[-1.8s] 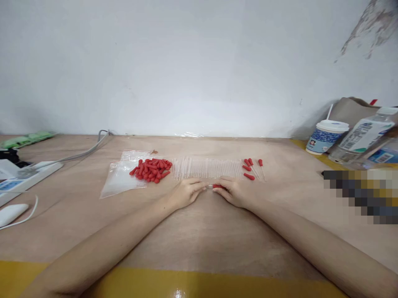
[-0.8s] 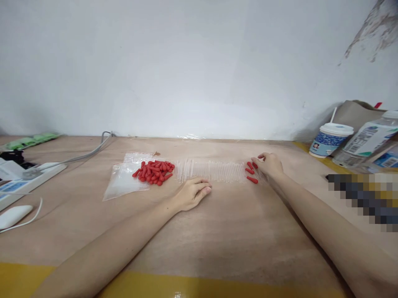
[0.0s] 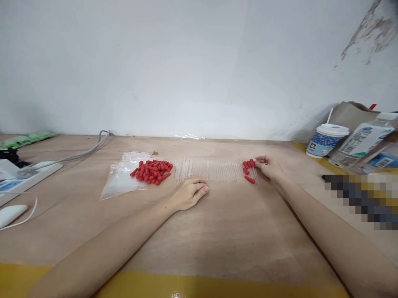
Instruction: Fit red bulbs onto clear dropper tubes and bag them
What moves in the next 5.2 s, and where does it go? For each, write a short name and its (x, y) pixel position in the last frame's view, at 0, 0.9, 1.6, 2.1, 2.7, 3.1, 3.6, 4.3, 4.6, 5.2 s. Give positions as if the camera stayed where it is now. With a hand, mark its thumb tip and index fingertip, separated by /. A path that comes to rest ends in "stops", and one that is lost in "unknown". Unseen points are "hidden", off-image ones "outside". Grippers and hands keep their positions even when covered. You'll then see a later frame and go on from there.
red rubber bulb: (246, 171) (247, 171) (250, 159) (230, 177) (220, 184) (219, 184) (220, 190) (222, 189) (225, 187) (222, 188)
left hand: (208, 189)/(211, 190) (208, 188)/(211, 190) (209, 167)/(204, 166) (212, 164)/(208, 163) (201, 187)/(204, 187) (200, 187)/(204, 187) (202, 190)/(204, 194) (204, 189)/(208, 191) (204, 190)/(207, 186) (208, 190)/(207, 194)
right hand: (256, 163)/(255, 159) (244, 173)/(248, 171) (251, 160)/(252, 160) (234, 183)/(226, 176) (224, 186)/(218, 184) (223, 187)/(217, 184) (219, 191)/(215, 192) (220, 191)/(216, 191) (224, 189)/(221, 188) (221, 191)/(217, 190)

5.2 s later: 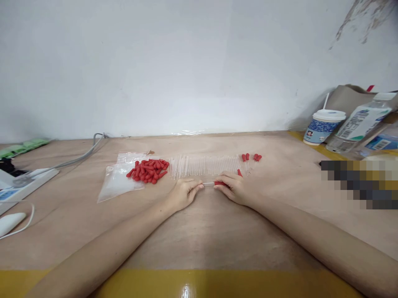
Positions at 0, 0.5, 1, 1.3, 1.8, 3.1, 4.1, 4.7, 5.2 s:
red rubber bulb: (219, 183) (250, 144) (252, 150) hidden hidden hidden hidden hidden hidden
clear dropper tube: (208, 184) (237, 155) (250, 163) hidden hidden hidden hidden hidden hidden
red rubber bulb: (239, 173) (239, 173) (239, 173) (239, 173) (239, 173) (236, 171) (217, 178) (217, 182) (217, 184)
left hand: (204, 186)/(204, 190) (203, 185)/(204, 174) (203, 185)/(206, 179) (204, 184)/(205, 181) (203, 185)/(206, 182) (204, 162)/(198, 160) (199, 181)/(202, 180) (202, 184)/(206, 185) (203, 185)/(207, 187)
right hand: (217, 186)/(214, 185) (249, 138)/(249, 139) (248, 150)/(252, 149) (251, 154)/(257, 152) (249, 154)/(250, 150) (236, 174)/(241, 179) (218, 181)/(214, 181) (216, 185)/(211, 184) (216, 187)/(215, 188)

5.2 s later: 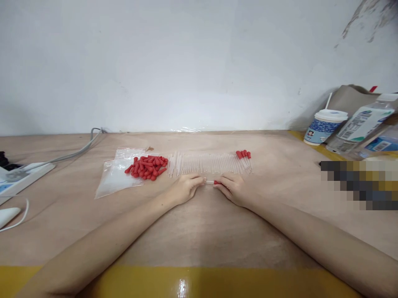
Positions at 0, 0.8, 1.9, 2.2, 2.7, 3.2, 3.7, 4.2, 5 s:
red rubber bulb: (218, 182) (219, 181) (251, 144) (246, 150) (249, 154) (249, 153) hidden hidden hidden
clear dropper tube: (208, 182) (208, 181) (254, 158) (250, 162) hidden hidden hidden hidden hidden
left hand: (203, 183)/(207, 185) (203, 183)/(207, 182) (203, 182)/(208, 176) (203, 182)/(207, 178) (204, 182)/(207, 180) (204, 182)/(208, 180) (204, 183)/(208, 181) (204, 183)/(208, 182) (203, 182)/(204, 180)
right hand: (216, 185)/(215, 185) (218, 184)/(215, 183) (247, 142)/(246, 146) (242, 148)/(243, 148) (237, 159)/(248, 151) (245, 156)/(247, 152) (240, 160)/(241, 161) (239, 161)/(242, 167) (228, 159)/(230, 161)

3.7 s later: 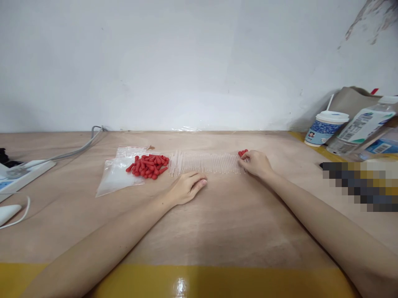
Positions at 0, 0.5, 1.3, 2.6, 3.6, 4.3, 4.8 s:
clear dropper tube: hidden hidden (225, 154) (217, 177) (216, 182) (216, 184) (216, 187)
left hand: (205, 182)/(208, 180) (205, 182)/(209, 181) (204, 181)/(205, 179) (204, 181)/(205, 182) (209, 184)/(210, 185) (209, 188)/(210, 187) (208, 190)/(210, 187)
right hand: (241, 160)/(242, 161) (240, 161)/(243, 167) (229, 159)/(231, 161) (225, 179)/(219, 178) (222, 183)/(215, 183) (225, 186)/(221, 188) (220, 187)/(218, 191)

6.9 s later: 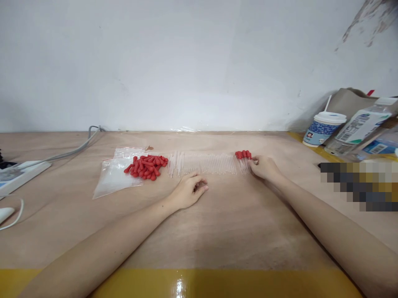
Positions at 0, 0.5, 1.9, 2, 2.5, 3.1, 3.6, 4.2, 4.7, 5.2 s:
red rubber bulb: hidden hidden hidden hidden (152, 158) (196, 177) (200, 178) (201, 183) stops
clear dropper tube: hidden hidden (215, 169) (213, 169) (213, 173) (216, 175) (211, 178) (213, 182) stops
left hand: (207, 187)/(208, 185) (207, 187)/(208, 186) (182, 162)/(179, 163) (169, 158)/(164, 154) (158, 161)/(157, 152) (200, 180)/(199, 169) (202, 180)/(205, 179) (205, 185)/(208, 186) (206, 186)/(209, 185) (205, 185)/(205, 186)
right hand: (250, 161)/(250, 160) (238, 163)/(238, 165) (223, 172)/(220, 172) (223, 174)/(217, 169) (226, 175)/(218, 174) (223, 175)/(220, 176) (218, 180)/(214, 180) (218, 182)/(213, 185) (218, 183)/(215, 184) (221, 184)/(217, 186)

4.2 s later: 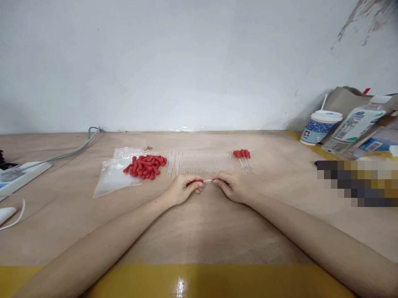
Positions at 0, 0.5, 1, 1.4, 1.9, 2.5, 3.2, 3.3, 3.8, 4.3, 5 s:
red rubber bulb: (199, 181) (199, 181) (197, 180) (198, 183) (198, 183) (230, 148) (234, 153) stops
clear dropper tube: (210, 180) (210, 181) (210, 180) (210, 183) (210, 183) (242, 153) (241, 164) (239, 165) hidden hidden hidden
clear dropper tube: hidden hidden hidden hidden hidden hidden hidden hidden hidden (228, 158) (212, 170)
left hand: (203, 183)/(206, 185) (204, 185)/(207, 184) (203, 184)/(203, 184) (204, 187)/(205, 185) (204, 187)/(205, 185) (203, 184)/(203, 176) (203, 187)/(205, 182) (204, 187)/(205, 182) (204, 187)/(206, 183) (202, 183)/(202, 183) (165, 159)/(160, 158)
right hand: (216, 180)/(211, 183) (216, 182)/(213, 182) (218, 182)/(215, 184) (216, 185)/(213, 187) (213, 183)/(213, 190) (239, 155)/(242, 161) (242, 159)/(249, 167) (239, 159)/(246, 167) (235, 167)/(237, 172) (230, 163)/(230, 165) (222, 174)/(217, 174)

